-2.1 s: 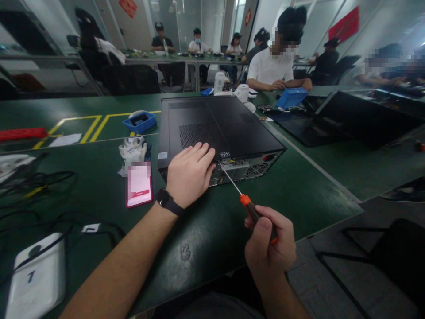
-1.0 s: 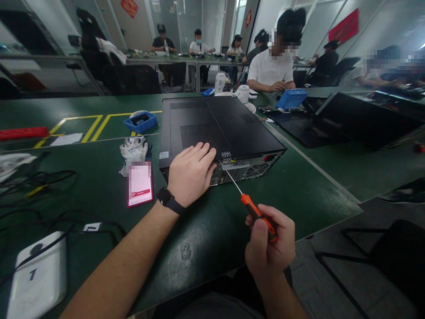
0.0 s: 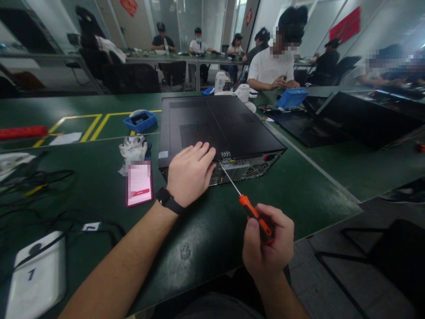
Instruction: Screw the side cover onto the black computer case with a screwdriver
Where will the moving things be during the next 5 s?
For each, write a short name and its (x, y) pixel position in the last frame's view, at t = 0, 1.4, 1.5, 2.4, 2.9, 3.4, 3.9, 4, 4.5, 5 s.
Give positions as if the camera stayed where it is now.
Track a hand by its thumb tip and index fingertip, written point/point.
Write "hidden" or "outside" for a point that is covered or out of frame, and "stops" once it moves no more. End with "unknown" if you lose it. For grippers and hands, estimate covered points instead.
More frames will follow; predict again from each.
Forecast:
orange and black screwdriver: (244, 201) (244, 201) (243, 201) (241, 203) (237, 206) (234, 208) stops
left hand: (213, 164)/(217, 151) (213, 164)/(216, 150) (213, 164)/(216, 147) (248, 212)/(252, 223) (238, 213)/(247, 221) (238, 214)/(244, 228) (237, 226)/(252, 227) (237, 229)/(250, 228) (238, 227)/(253, 225) (238, 224)/(252, 223)
right hand: (251, 219)/(259, 207) (251, 218)/(253, 206) (251, 218)/(253, 206) (257, 239)/(254, 210) (251, 123)/(248, 130) (237, 128)/(241, 128) (235, 129)/(238, 133) stops

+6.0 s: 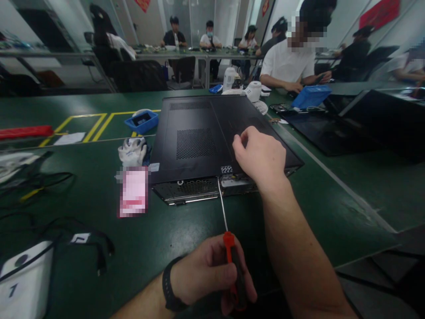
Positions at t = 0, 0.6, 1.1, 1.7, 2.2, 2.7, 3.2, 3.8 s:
left hand: (233, 273)/(244, 267) (237, 275)/(253, 263) (236, 280)/(247, 266) (238, 286)/(245, 268) (239, 290)/(244, 269) (242, 292)/(246, 272) (243, 295)/(250, 273) (245, 301)/(250, 277)

